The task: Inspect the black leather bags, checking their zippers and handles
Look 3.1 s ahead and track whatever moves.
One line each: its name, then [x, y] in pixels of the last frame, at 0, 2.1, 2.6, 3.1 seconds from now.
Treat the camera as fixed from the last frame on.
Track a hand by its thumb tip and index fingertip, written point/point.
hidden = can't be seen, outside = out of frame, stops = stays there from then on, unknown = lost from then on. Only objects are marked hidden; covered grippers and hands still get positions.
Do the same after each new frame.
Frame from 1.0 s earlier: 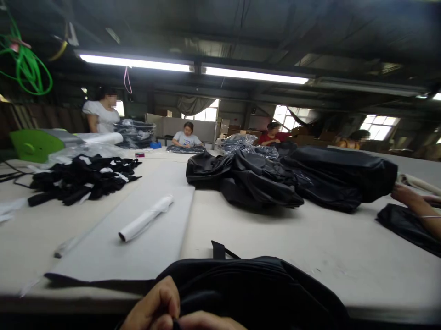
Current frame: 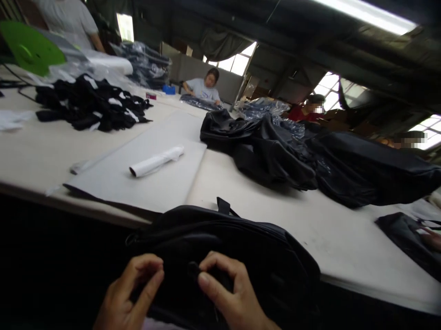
black leather bag: [224, 257] [229, 258] [216, 262] [224, 271]
right hand: [200, 279]/[201, 279] [185, 278]/[167, 231] [220, 266]/[211, 249] [216, 207]/[214, 198]

